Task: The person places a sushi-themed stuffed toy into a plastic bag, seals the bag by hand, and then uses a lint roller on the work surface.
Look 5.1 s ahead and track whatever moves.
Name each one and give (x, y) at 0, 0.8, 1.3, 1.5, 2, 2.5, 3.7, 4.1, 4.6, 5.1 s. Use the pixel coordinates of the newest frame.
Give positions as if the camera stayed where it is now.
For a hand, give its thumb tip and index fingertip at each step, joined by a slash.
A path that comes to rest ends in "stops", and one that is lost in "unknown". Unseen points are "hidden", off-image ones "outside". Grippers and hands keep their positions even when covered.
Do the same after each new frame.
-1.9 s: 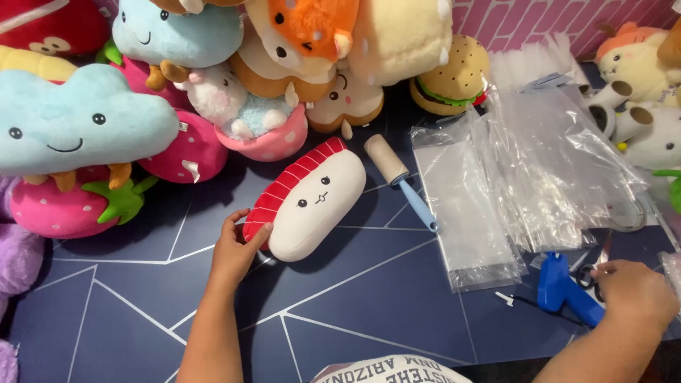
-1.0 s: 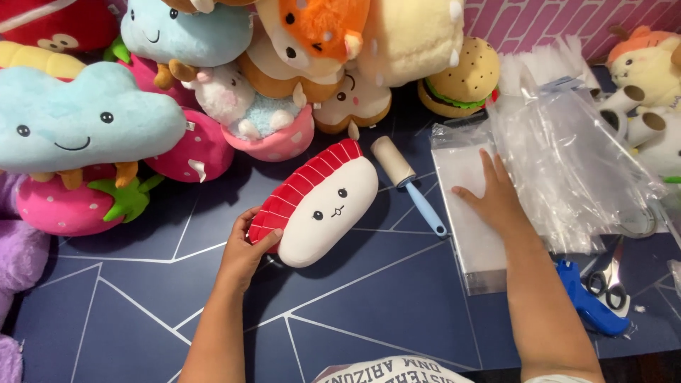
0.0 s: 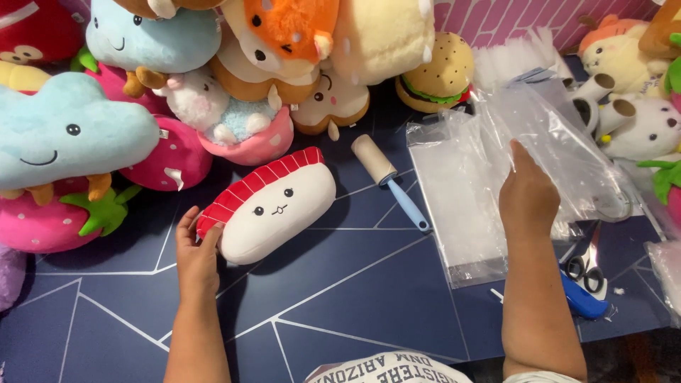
red and white sushi plush: (269, 205) (244, 207) stops
clear plastic bag: (548, 154) (365, 216) (372, 218) (372, 218) (366, 220) (345, 230) (349, 269) (340, 261) (347, 268) (350, 267)
left hand: (217, 225)/(196, 209) (272, 246)/(267, 253) (327, 260)/(294, 219) (326, 252)/(294, 229) (304, 247)/(304, 234) (270, 245)/(263, 216) (275, 250)/(264, 221) (223, 227)/(215, 211) (215, 226)/(219, 215) (215, 228)/(210, 224)
right hand: (516, 170)/(515, 143) (378, 298)/(357, 281) (493, 174)/(495, 167) (453, 191)/(466, 177) (434, 203)/(450, 187) (429, 225)/(437, 210) (430, 215)/(436, 189) (462, 215)/(465, 182) (455, 222)/(459, 181) (468, 195)/(460, 198)

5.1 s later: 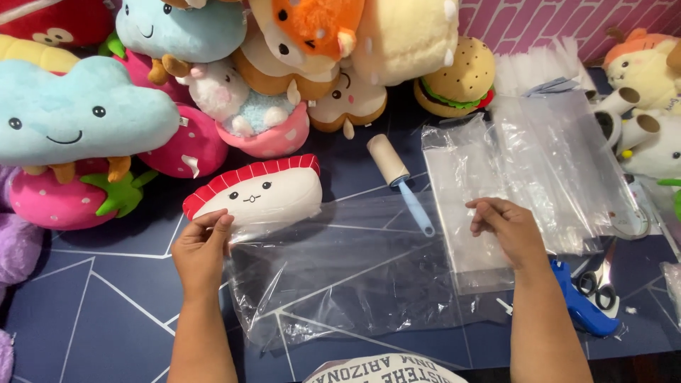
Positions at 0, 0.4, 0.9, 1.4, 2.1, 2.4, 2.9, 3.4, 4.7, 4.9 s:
red and white sushi plush: (254, 196) (254, 196) (254, 196) (254, 196) (254, 196) (254, 196) (254, 196) (247, 200) (320, 243) (328, 232)
clear plastic bag: (356, 266) (364, 227) (349, 213) (356, 211) (340, 199) (306, 209) (195, 311) (184, 311) (227, 276) (227, 276)
left hand: (226, 217)/(222, 213) (265, 238)/(266, 228) (226, 212)/(245, 221) (229, 215)/(238, 229) (212, 220)/(221, 219) (169, 244)/(167, 245) (77, 321)/(74, 330) (61, 328)/(57, 333) (169, 285)/(127, 273) (187, 251)/(197, 224)
right hand: (481, 202)/(472, 204) (506, 188)/(495, 186) (477, 192)/(477, 196) (501, 189)/(499, 189) (468, 204)/(468, 194) (457, 221)/(459, 218) (378, 222)/(368, 213) (296, 226)/(281, 173) (353, 279)/(354, 238) (360, 279)/(363, 247)

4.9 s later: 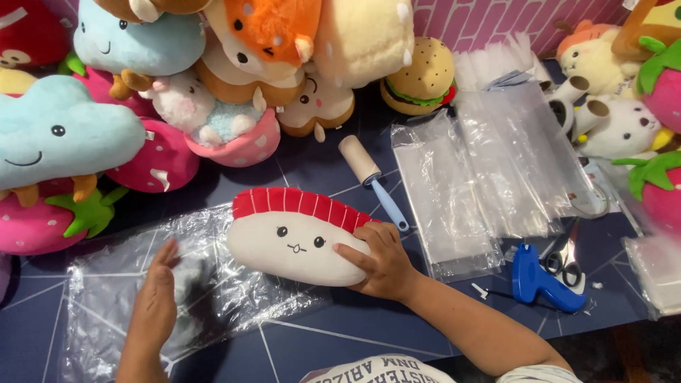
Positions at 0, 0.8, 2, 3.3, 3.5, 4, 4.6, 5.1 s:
red and white sushi plush: (300, 236) (311, 244) (298, 255) (296, 250) stops
left hand: (161, 266)/(172, 239) (253, 258)/(230, 243) (349, 230)/(350, 222) (342, 220)/(337, 213) stops
right hand: (336, 280)/(336, 248) (357, 225)/(366, 201) (354, 231)/(357, 223) (394, 204)/(395, 199) (483, 194)/(488, 193) (534, 294)/(529, 276) (556, 250)/(554, 233) (519, 80)/(514, 79)

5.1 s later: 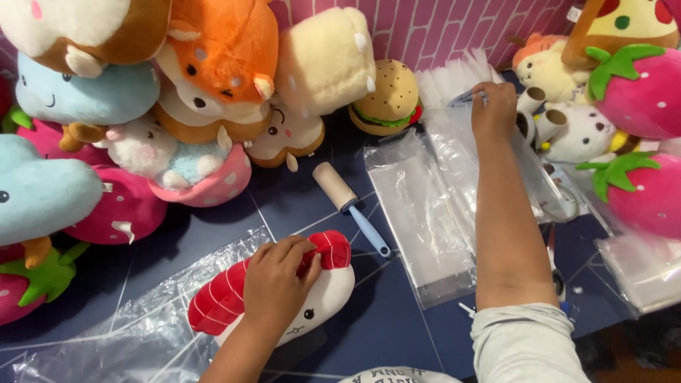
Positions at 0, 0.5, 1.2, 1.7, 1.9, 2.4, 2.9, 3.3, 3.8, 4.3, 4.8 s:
blue tagging gun: (521, 305) (521, 305) (521, 305) (521, 305) (521, 305) (521, 305) (521, 305) (520, 296) (514, 289) (534, 294) (463, 282)
small printed paper tag: hidden hidden (364, 231) (331, 263) (331, 263) (329, 260) (329, 264) stops
right hand: (479, 94)/(474, 93) (476, 91)/(471, 92) (361, 232)/(359, 201) (324, 255)/(329, 241) (322, 254)/(327, 237) (321, 255)/(323, 242) (350, 269)/(351, 233) (547, 318)/(535, 285) (524, 307)/(521, 271) (523, 315)/(533, 275) (426, 292)/(424, 257)

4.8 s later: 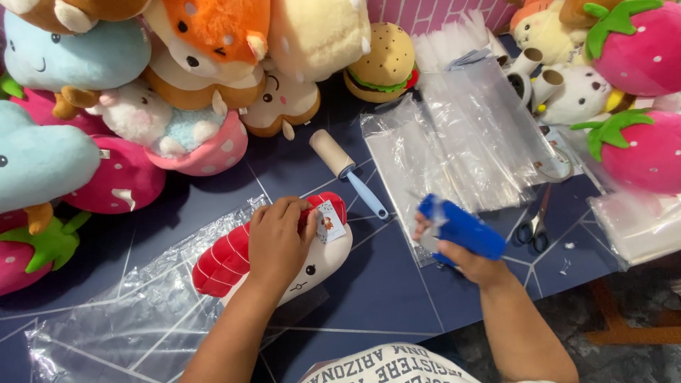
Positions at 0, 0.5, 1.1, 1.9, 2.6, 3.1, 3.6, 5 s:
blue tagging gun: (460, 227) (357, 239) (359, 240) (349, 243) stops
right hand: (424, 244)/(422, 210) (361, 244)/(350, 221) (363, 245)/(350, 226) (356, 234)/(348, 221) (351, 226)/(343, 218) (344, 247)/(336, 196) (343, 242)/(337, 201) (347, 225)/(352, 227)

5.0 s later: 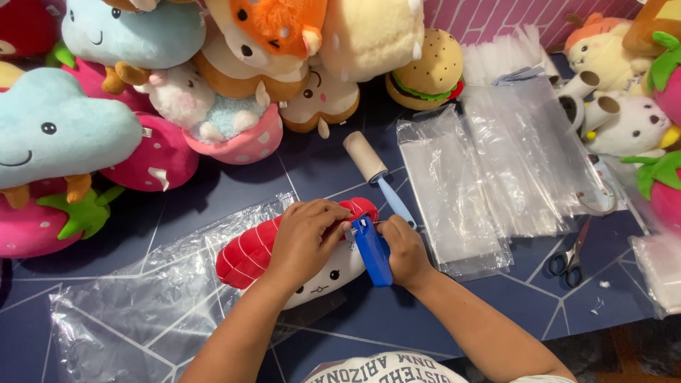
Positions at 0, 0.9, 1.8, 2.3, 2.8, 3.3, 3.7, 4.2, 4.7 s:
red and white sushi plush: (296, 253) (290, 249) (290, 249) (286, 256) (295, 255) (305, 249) (307, 255) (334, 211) (343, 206)
clear plastic bag: (173, 298) (173, 298) (173, 298) (173, 298) (173, 298) (173, 298) (173, 298) (188, 301) (161, 312)
blue tagging gun: (372, 251) (378, 253) (448, 192) (428, 210) (432, 215) stops
small printed paper tag: (350, 234) (346, 225) (347, 222) (343, 227) (354, 228) (365, 239) (367, 239) (396, 212) (405, 203)
left hand: (349, 224)/(349, 218) (336, 211)/(334, 206) (351, 238)/(340, 198) (344, 265)/(317, 198) (330, 273)/(318, 199) (252, 253)/(227, 229) (202, 267)/(231, 231) (225, 258)/(179, 247) (320, 299)/(284, 282)
right hand: (372, 235)/(377, 237) (367, 243)/(367, 230) (450, 216)/(466, 187) (407, 211)/(419, 194) (340, 243)/(356, 192) (363, 223)/(367, 192) (355, 233)/(366, 192) (391, 199)/(399, 178) (396, 191)/(403, 178)

